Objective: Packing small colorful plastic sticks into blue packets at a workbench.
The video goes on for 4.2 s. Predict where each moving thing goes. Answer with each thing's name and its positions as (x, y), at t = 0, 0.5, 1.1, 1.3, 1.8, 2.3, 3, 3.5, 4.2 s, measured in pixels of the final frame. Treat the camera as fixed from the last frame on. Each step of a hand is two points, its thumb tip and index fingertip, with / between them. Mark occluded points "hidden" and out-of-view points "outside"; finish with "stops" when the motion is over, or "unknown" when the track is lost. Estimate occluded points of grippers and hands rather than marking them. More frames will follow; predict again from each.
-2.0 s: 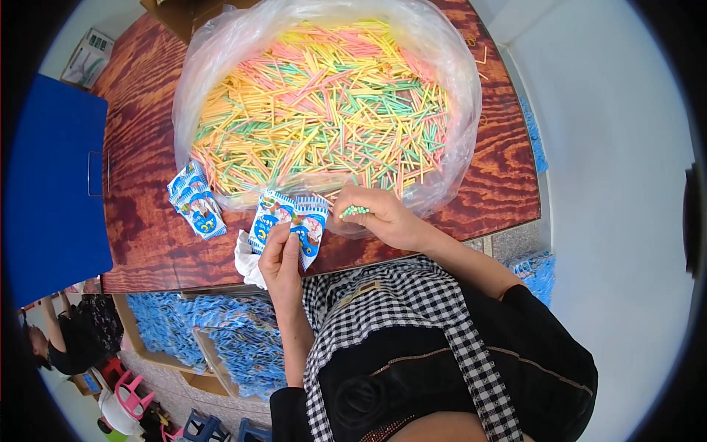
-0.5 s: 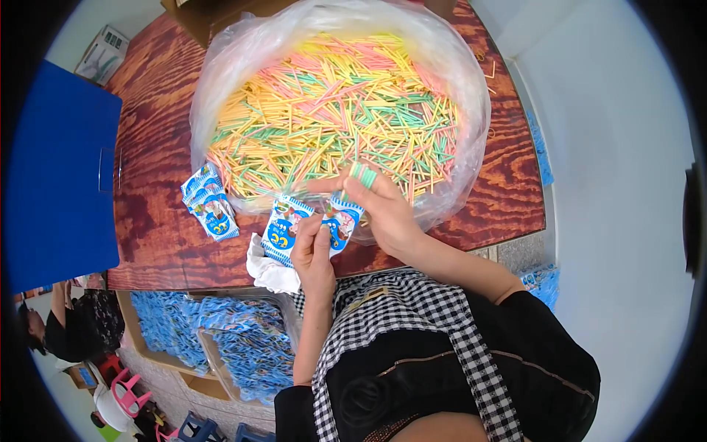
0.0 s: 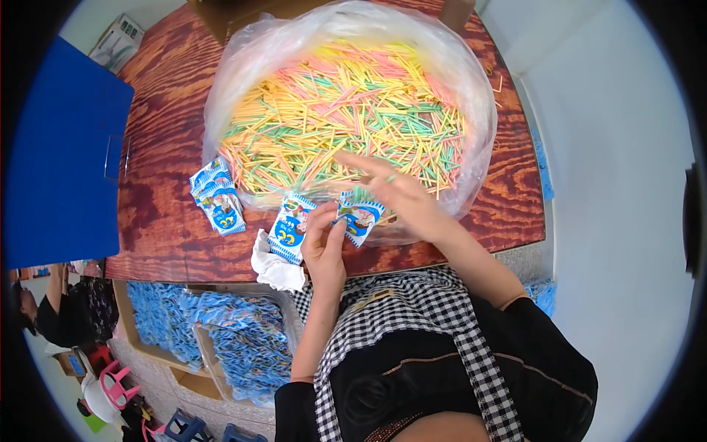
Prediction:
blue and white packet: (359, 218) (341, 230) (329, 254) (289, 249) (227, 213) (228, 224) stops
blue and white packet: hidden hidden hidden hidden hidden (312, 226) (332, 226) (284, 241) (337, 229)
left hand: (342, 226)/(340, 216) (336, 229)/(330, 217) (309, 244)/(308, 231) (276, 248)/(275, 242) (212, 206)/(208, 210) (307, 228)/(301, 226) (303, 220)/(308, 220) (267, 249)/(264, 248) (325, 237)/(321, 232)
right hand: (376, 176)/(348, 156) (345, 213)/(334, 198) (322, 241)/(319, 231) (326, 227)/(322, 219) (300, 210)/(309, 199) (329, 210)/(336, 205) (347, 218)/(346, 211) (305, 212)/(305, 195) (405, 161)/(405, 148)

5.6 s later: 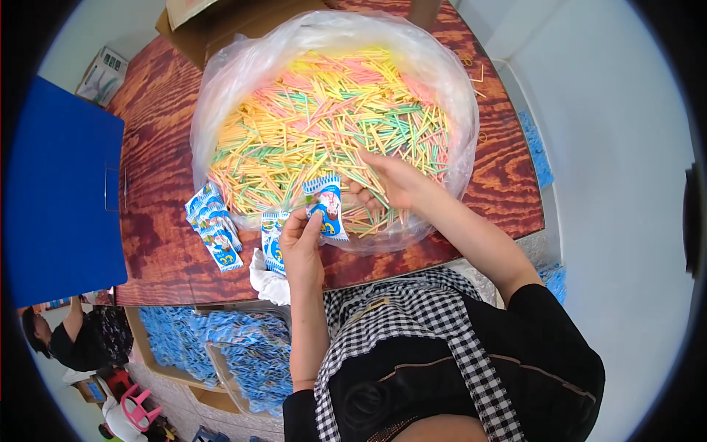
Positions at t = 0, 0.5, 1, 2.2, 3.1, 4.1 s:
blue and white packet: (326, 208) (332, 175) (315, 185) (334, 189) (393, 238) (316, 239)
bunch of mostly yellow sticks: (370, 186) (363, 212) (362, 161) (376, 168) hidden (388, 205)
left hand: (316, 215)/(311, 211) (321, 176)/(325, 167) (314, 191)/(321, 175) (332, 201)/(346, 184) (360, 231)/(361, 225) (308, 244)/(304, 235)
right hand: (357, 161)/(347, 178) (348, 197)/(339, 196) (347, 160)/(342, 163) (363, 167)/(357, 170) (352, 225)/(343, 203) (371, 210)/(368, 210)

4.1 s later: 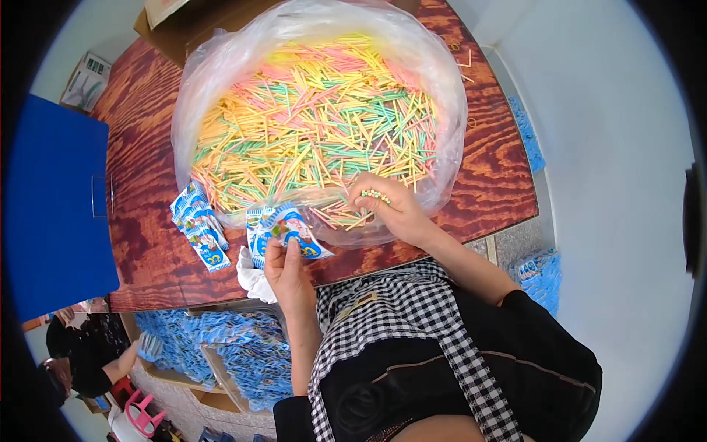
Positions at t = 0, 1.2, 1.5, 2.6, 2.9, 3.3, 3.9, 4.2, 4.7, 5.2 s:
blue and white packet: (300, 235) (297, 232) (302, 235) (359, 250) (334, 250) (320, 246) (321, 247) (317, 237) (337, 231) (344, 235)
bunch of mostly yellow sticks: (373, 197) (359, 210) (364, 192) (362, 208) (359, 211) (360, 214) (360, 217) (366, 191) (330, 174) (350, 187)
left hand: (293, 241)/(288, 232) (293, 239)/(289, 226) (295, 242)/(291, 228) (332, 257)/(331, 253) (314, 260)/(310, 253) (303, 259)/(298, 250) (303, 257)/(300, 253) (305, 250)/(303, 245) (326, 233)/(333, 226) (331, 240)/(335, 229)
right hand: (356, 202)/(353, 202) (345, 217)/(333, 214) (352, 196)/(343, 200) (345, 220)/(342, 219) (343, 222)/(340, 223) (344, 225)/(341, 224) (344, 228)/(341, 225) (344, 197)/(342, 205) (318, 158)/(305, 170) (338, 173)/(326, 184)

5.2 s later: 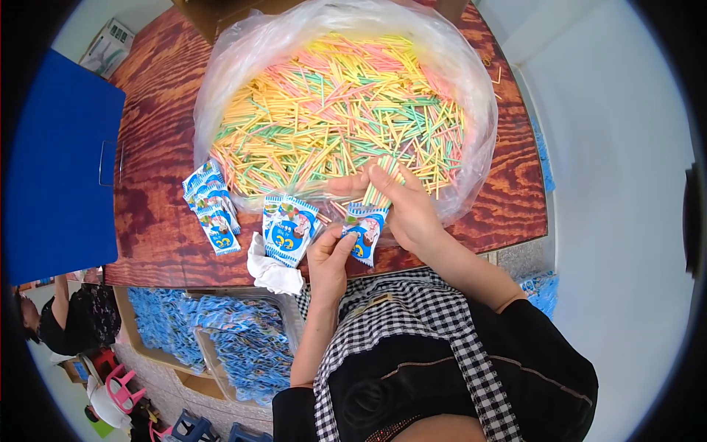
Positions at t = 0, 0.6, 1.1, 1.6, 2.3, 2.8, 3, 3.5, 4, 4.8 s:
blue and white packet: (363, 232) (359, 239) (335, 249) (217, 253) (222, 228) stops
blue and white packet: hidden hidden hidden hidden (306, 218) (347, 239) (335, 237) (346, 222) (340, 210) (331, 164)
left hand: (349, 235)/(354, 225) (349, 233)/(344, 215) (324, 243)/(327, 230) (203, 253)/(205, 247) (233, 224)/(213, 214) (334, 237)/(334, 244) (326, 239)/(330, 245) (333, 227)/(337, 226) (330, 212)/(336, 210) (332, 167)/(345, 150)
right hand: (373, 168)/(358, 178) (348, 215)/(328, 206) (340, 241)/(323, 230) (327, 218)/(328, 204) (318, 213)/(326, 207) (353, 217)/(359, 215) (397, 185)/(401, 183) (423, 166)/(433, 157) (383, 154)/(387, 164) (379, 134)/(372, 145)

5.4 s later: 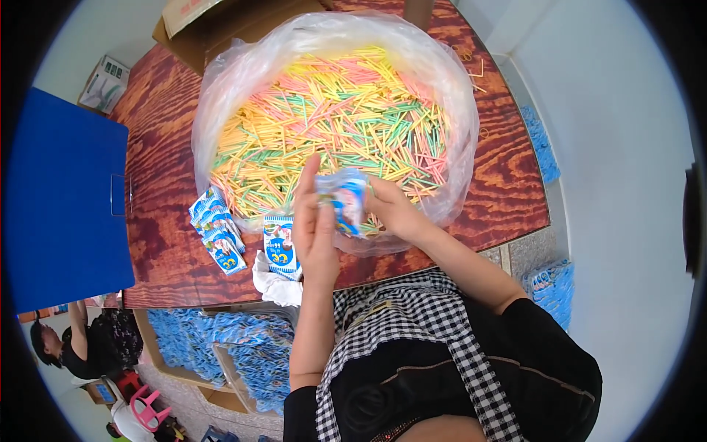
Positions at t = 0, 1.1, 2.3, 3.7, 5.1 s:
blue and white packet: (344, 202) (382, 212) (296, 229) (321, 237) (349, 249)
left hand: (328, 202)/(334, 192) (362, 203)/(362, 202) (291, 237)/(296, 231) (308, 241)/(312, 240) (337, 235)/(334, 225)
right hand: (354, 192)/(346, 190) (360, 196)/(350, 197) (352, 202)/(349, 205) (350, 213)/(347, 215) (328, 229)/(318, 215)

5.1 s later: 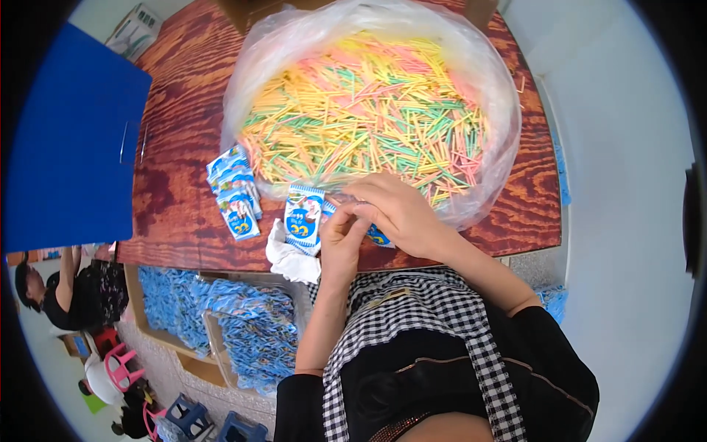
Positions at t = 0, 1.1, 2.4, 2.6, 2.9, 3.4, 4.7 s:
blue and white packet: (376, 232) (237, 205) (233, 224) stops
blue and white packet: hidden hidden (296, 206) (301, 213) (274, 219) (288, 244) (357, 218)
stack of empty blue packets: (305, 218) (305, 218) (325, 217) (325, 225) (314, 221) (313, 221) (315, 216)
left hand: (365, 216)/(364, 205) (214, 207)/(214, 216) (283, 213)/(288, 212) (286, 217)/(288, 218) (268, 233)/(267, 230) (277, 252)/(274, 247) (341, 220)/(345, 220)
right hand: (364, 207)/(353, 191) (301, 204)/(310, 187) (336, 205)/(336, 197) (330, 202)/(332, 195) (327, 208)/(331, 195) (322, 236)/(314, 227) (418, 170)/(416, 155)

